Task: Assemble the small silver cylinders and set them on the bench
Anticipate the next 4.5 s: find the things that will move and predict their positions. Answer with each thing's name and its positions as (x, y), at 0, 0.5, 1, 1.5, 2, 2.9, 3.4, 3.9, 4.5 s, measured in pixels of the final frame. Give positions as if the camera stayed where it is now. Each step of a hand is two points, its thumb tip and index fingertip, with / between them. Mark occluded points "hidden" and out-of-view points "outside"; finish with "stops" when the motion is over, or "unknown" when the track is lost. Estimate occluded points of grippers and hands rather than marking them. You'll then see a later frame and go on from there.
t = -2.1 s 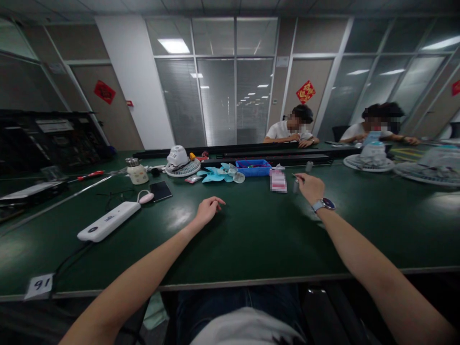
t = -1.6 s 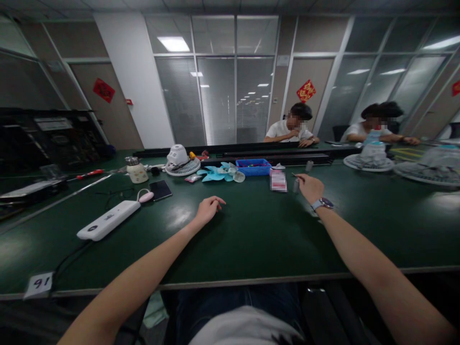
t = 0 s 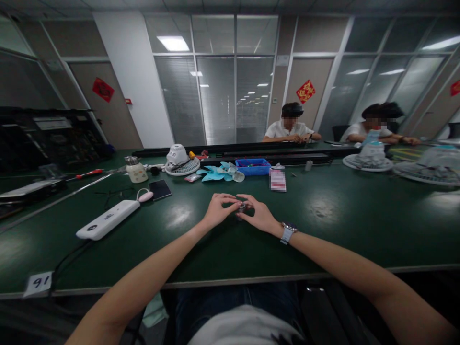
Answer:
small silver cylinder: (241, 208) (240, 207) (240, 209) (296, 178) (297, 180) (297, 185) (297, 185) (297, 185) (285, 180)
left hand: (192, 204)/(193, 202) (190, 198)/(190, 197) (181, 211)/(184, 208) (166, 199)/(167, 208) (163, 199)/(164, 208) (166, 199)/(165, 208) (168, 200)/(166, 208) (169, 201)/(167, 208) (170, 201)/(171, 211)
right hand: (191, 216)/(191, 195) (191, 216)/(191, 195) (192, 216)/(191, 195) (243, 178)/(250, 169) (229, 182)/(233, 170) (193, 205)/(190, 203) (255, 175)/(255, 175) (254, 176)/(254, 177) (231, 181)/(234, 181)

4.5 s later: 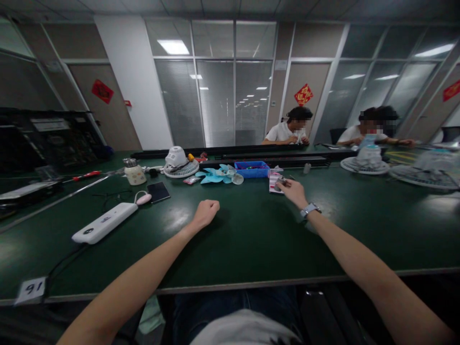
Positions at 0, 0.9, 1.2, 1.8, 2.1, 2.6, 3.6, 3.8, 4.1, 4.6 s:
small silver cylinder: (282, 183) (239, 211) (238, 212) (288, 179) (297, 186) (292, 187) stops
left hand: (169, 204)/(170, 213) (190, 203)/(191, 202) (178, 212)/(181, 211) (175, 206)/(180, 203) (169, 204)/(176, 205) (164, 201)/(170, 204) (166, 202)/(172, 205) stops
right hand: (230, 184)/(232, 184) (188, 219)/(187, 212) (189, 219)/(186, 209) (234, 179)/(237, 177) (244, 185)/(247, 185) (195, 209)/(189, 198) (250, 178)/(247, 175) stops

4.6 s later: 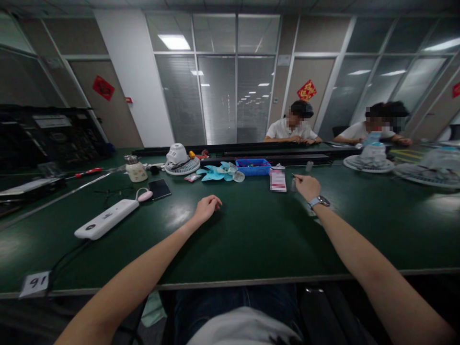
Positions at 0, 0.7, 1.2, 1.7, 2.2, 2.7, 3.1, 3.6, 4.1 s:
small silver cylinder: (295, 185) (281, 180) (238, 208) (236, 207) (288, 176) (298, 182) (295, 184) stops
left hand: (168, 201)/(173, 204) (179, 198)/(178, 197) (190, 205)/(191, 201) (180, 206)/(182, 205) (175, 198)/(176, 199) (172, 197)/(174, 198) stops
right hand: (252, 177)/(250, 175) (229, 182)/(232, 175) (190, 214)/(188, 200) (189, 215)/(188, 203) (238, 176)/(241, 171) (249, 180)/(257, 172) (190, 214)/(181, 204) (187, 215)/(181, 213) (253, 175)/(252, 172)

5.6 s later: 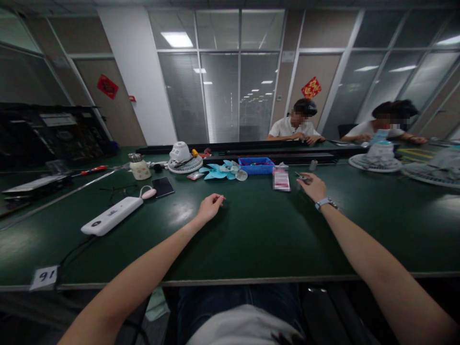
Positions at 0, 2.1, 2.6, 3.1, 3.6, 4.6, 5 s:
small silver cylinder: (303, 180) (245, 205) (299, 181) stops
left hand: (175, 195)/(177, 198) (183, 202)/(181, 200) (176, 196)/(178, 198) (170, 193)/(173, 194) stops
right hand: (252, 179)/(257, 173) (198, 206)/(197, 195) (249, 180)/(254, 176) (232, 182)/(234, 169) (184, 217)/(175, 212) (256, 174)/(255, 173) (255, 173)/(255, 172)

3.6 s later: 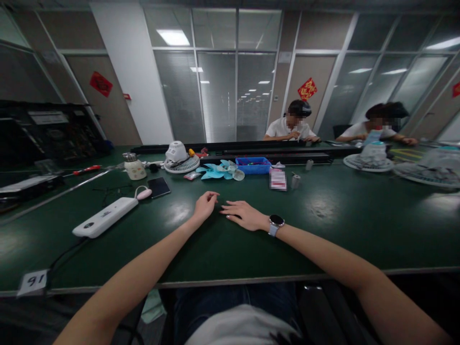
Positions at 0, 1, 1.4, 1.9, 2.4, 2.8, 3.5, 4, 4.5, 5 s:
small silver cylinder: (295, 181) (295, 181) (295, 181) (295, 181) (293, 179) (281, 178) (239, 204) (237, 206) (241, 203) (295, 177)
left hand: (167, 195)/(171, 194) (169, 196)/(172, 196) (169, 196)/(173, 196) (170, 196)/(173, 197) (171, 197)/(174, 197) (176, 197)/(177, 196) (189, 202)/(192, 198) (191, 199)/(192, 199) (180, 207)/(181, 207) (174, 197)/(176, 197)
right hand: (181, 217)/(172, 212) (252, 173)/(251, 173) (251, 173)/(251, 172) (251, 174)/(250, 172) (246, 179)/(250, 173) (235, 179)/(240, 168) (192, 212)/(189, 191) (190, 216)/(186, 193) (194, 209)/(193, 187) (244, 179)/(247, 169)

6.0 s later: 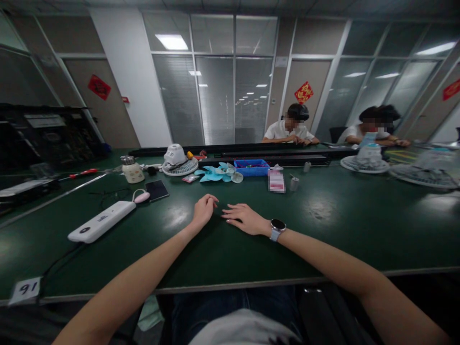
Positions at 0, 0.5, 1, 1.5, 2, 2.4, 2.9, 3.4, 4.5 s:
small silver cylinder: (294, 183) (294, 183) (294, 183) (294, 183) (293, 183) (293, 184) (240, 207) (236, 212) (251, 194)
left hand: (164, 199)/(170, 201) (164, 199)/(171, 202) (166, 200)/(172, 204) (167, 201)/(173, 205) (167, 201)/(174, 205) (168, 202)/(174, 205) (185, 204)/(185, 198) (188, 207)/(190, 204) (182, 210)/(183, 211)
right hand: (181, 222)/(172, 217) (223, 184)/(222, 182) (251, 177)/(250, 175) (250, 177)/(248, 174) (244, 184)/(251, 177) (242, 183)/(248, 179) (190, 214)/(194, 206) (187, 220)/(190, 212) (203, 196)/(206, 190)

